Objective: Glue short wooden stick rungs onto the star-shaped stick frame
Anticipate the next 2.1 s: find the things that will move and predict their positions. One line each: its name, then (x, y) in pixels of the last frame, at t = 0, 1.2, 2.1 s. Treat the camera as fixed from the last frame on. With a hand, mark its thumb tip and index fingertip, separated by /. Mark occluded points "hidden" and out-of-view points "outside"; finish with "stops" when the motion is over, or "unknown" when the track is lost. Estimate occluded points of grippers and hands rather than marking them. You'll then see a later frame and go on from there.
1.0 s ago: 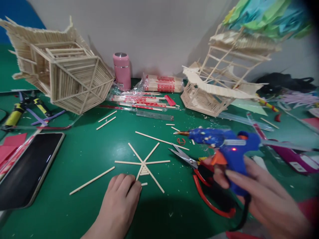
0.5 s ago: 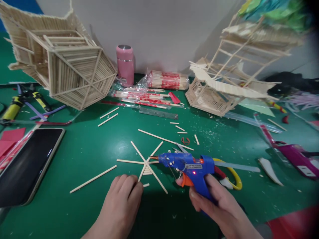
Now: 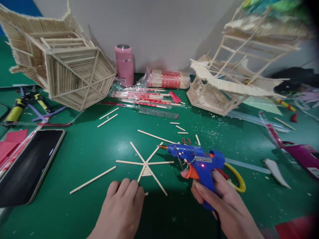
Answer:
blue hot glue gun: (200, 163) (205, 161) (222, 157)
star-shaped stick frame: (146, 165) (146, 165) (158, 172)
left hand: (139, 193)/(141, 199) (140, 176)/(140, 181) (148, 180)/(149, 188)
right hand: (197, 178)/(189, 173) (202, 177)/(193, 173) (214, 176)/(208, 167)

